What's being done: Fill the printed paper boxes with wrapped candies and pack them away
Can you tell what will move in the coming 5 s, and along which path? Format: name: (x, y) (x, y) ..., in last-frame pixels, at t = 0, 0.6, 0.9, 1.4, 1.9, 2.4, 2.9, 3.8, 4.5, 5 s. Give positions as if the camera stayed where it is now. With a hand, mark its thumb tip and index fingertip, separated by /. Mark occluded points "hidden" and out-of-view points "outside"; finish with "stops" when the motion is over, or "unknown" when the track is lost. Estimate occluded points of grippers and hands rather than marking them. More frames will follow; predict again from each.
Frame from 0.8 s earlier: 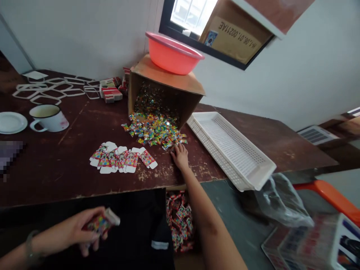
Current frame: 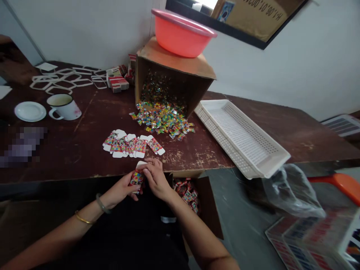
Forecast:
colorful printed paper box: (155, 146) (155, 146) (155, 146) (155, 146) (155, 146) (147, 165) (135, 186) (131, 225) (125, 225) (124, 222)
left hand: (143, 186)/(144, 174) (135, 175)/(143, 177) (137, 179)/(142, 177) (137, 178)/(144, 174) (144, 168)/(148, 167) (144, 170)/(149, 169) (143, 189)/(142, 186) (132, 215)/(136, 213) (123, 223)/(134, 200) (125, 220)/(135, 200)
right hand: (146, 167)/(141, 167) (146, 177)/(143, 169) (138, 178)/(134, 174) (138, 171)/(134, 169) (165, 168)/(165, 159) (159, 178)/(153, 174) (136, 183)/(137, 179) (136, 216)/(134, 212) (124, 216)/(120, 214) (124, 228)/(114, 218)

